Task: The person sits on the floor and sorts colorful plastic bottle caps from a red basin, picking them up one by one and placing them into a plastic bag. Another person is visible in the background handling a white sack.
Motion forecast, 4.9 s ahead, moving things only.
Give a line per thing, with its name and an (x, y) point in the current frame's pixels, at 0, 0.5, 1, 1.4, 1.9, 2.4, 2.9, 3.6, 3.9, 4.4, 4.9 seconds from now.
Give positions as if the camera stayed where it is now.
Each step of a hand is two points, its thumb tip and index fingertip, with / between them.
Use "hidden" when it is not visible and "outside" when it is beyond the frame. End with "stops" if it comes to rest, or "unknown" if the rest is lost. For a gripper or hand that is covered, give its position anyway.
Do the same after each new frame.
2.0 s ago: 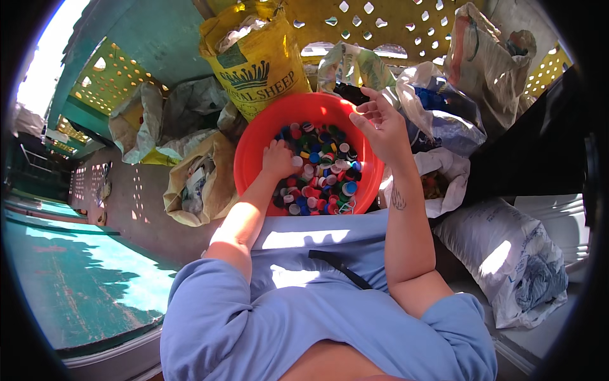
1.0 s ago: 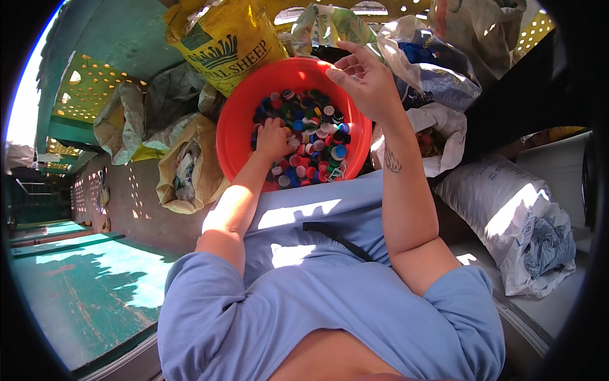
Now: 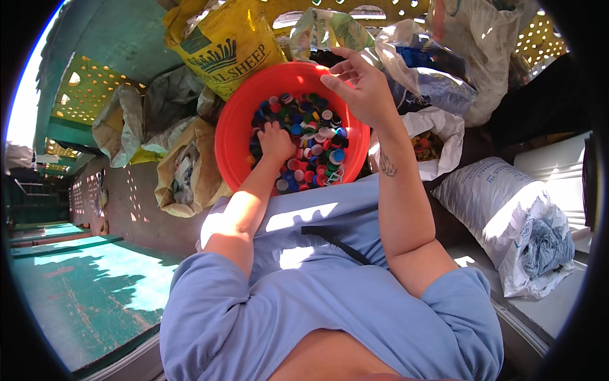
white bottle cap with blue logo: hidden hidden (277, 126) (255, 103) hidden hidden hidden hidden hidden hidden hidden
left hand: (289, 144)/(280, 137) (287, 146)/(280, 133) (271, 124)/(272, 128) (239, 104)/(250, 103) (190, 26)/(183, 33) (191, 42)/(186, 37) (279, 134)/(277, 130) (280, 130)/(275, 126) (291, 132)/(289, 127) (300, 136)/(295, 126) (300, 127)/(292, 122)
right hand: (324, 81)/(333, 53) (323, 81)/(331, 53) (324, 79)/(334, 52) (313, 96)/(319, 66) (319, 92)/(326, 64) (322, 87)/(331, 60) (323, 90)/(332, 61) (324, 89)/(332, 60) (324, 90)/(332, 61) (326, 107)/(333, 82) (362, 201)/(367, 174)

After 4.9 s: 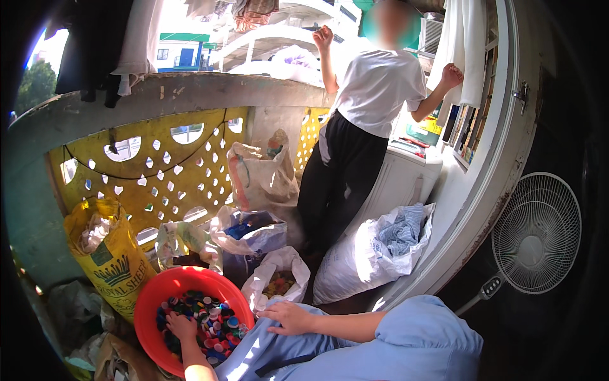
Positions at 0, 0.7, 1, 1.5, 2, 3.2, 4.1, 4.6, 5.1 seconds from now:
left hand: (193, 320)/(185, 319) (192, 320)/(183, 318) (195, 319)/(185, 318) (193, 319)/(184, 318) (190, 317)/(181, 316) (200, 326)/(194, 320) (148, 318)/(133, 313) unknown
right hand: (269, 328)/(258, 312) (264, 327)/(254, 309) (263, 327)/(252, 311) (262, 328)/(250, 311) (262, 327)/(252, 309) (274, 323)/(264, 306) (277, 326)/(267, 310) (281, 319)/(274, 303) (266, 314)/(257, 298)

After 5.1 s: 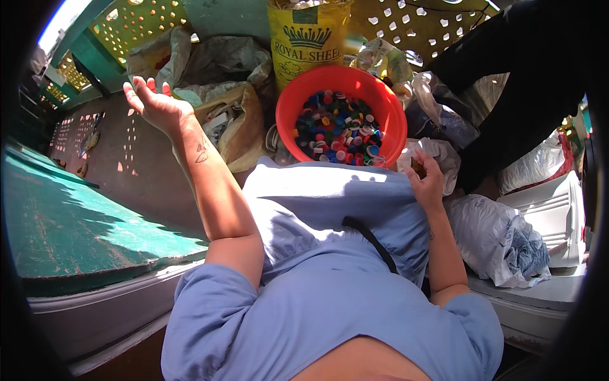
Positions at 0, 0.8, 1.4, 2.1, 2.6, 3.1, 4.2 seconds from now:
left hand: (138, 80)/(130, 83) (229, 60)/(227, 61) (227, 62)/(225, 61) (195, 79)/(191, 80) (178, 91)/(184, 94) (182, 85)/(187, 88) (190, 81)/(192, 83)
right hand: (410, 169)/(418, 151) (348, 115)/(348, 103) (333, 116)/(336, 103) (322, 96)/(325, 82) (269, 37)/(273, 19) (339, 126)/(339, 117) (334, 138)/(332, 129)

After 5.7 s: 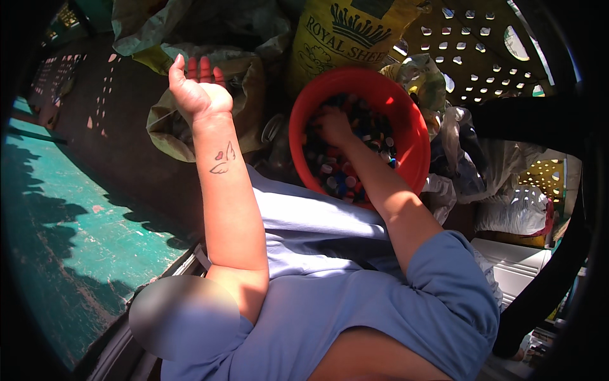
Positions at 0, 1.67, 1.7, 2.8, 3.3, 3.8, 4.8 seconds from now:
left hand: (177, 54)/(182, 57) (199, 51)/(206, 52) (202, 51)/(208, 52) (206, 42)/(212, 44) (212, 42)/(215, 43) stops
right hand: (317, 130)/(312, 124) (371, 132)/(376, 132) (378, 130)/(383, 129) (371, 127)/(370, 118) (326, 151)/(318, 143) (336, 143)/(331, 135) (419, 89)/(422, 86)

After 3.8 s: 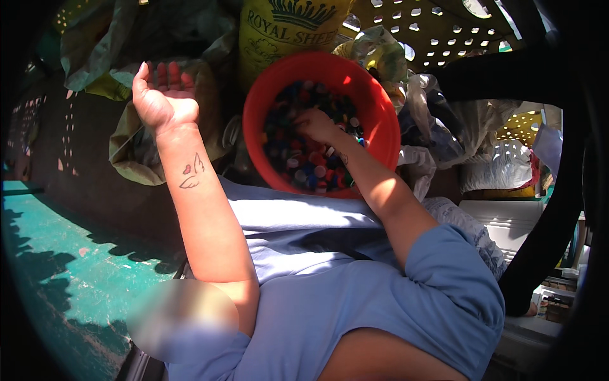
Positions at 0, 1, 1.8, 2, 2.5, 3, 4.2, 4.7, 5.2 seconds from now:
yellow bottle cap: hidden hidden (346, 113) (406, 144) hidden hidden hidden hidden hidden
left hand: (142, 64)/(148, 64) (146, 62)/(150, 62) (142, 62)/(148, 63) (146, 61)/(153, 61) (170, 55)/(172, 56) (156, 56)/(159, 58) (151, 65)/(159, 67) (148, 61)/(156, 63) (157, 57)/(164, 57)
right hand: (298, 134)/(292, 126) (376, 62)/(379, 58) (346, 121)/(350, 108) (405, 152)/(410, 140) (365, 148)/(364, 134) (337, 135)/(335, 132) (336, 84)/(334, 75) (318, 116)/(310, 104) (311, 140)/(310, 126)

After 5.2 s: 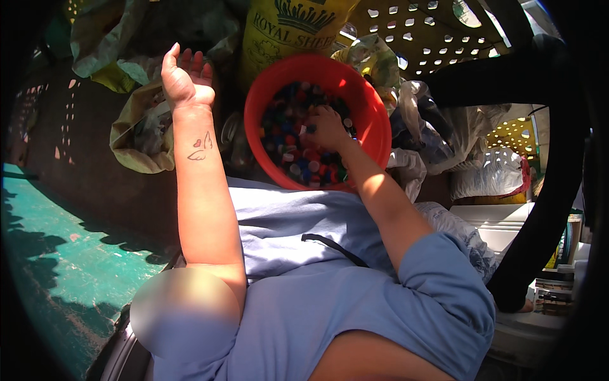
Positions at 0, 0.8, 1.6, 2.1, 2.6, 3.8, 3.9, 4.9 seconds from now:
white bottle cap: (304, 130) (383, 148) hidden hidden hidden hidden hidden hidden
left hand: (173, 44)/(177, 45) (277, 81)/(277, 79) (202, 125)/(212, 121) (209, 103)/(215, 99) (179, 79)/(203, 70) (180, 77)/(206, 68) (175, 79)/(203, 68) (170, 83)/(198, 71)
right hand: (306, 137)/(306, 125) (381, 161)/(391, 145) unknown

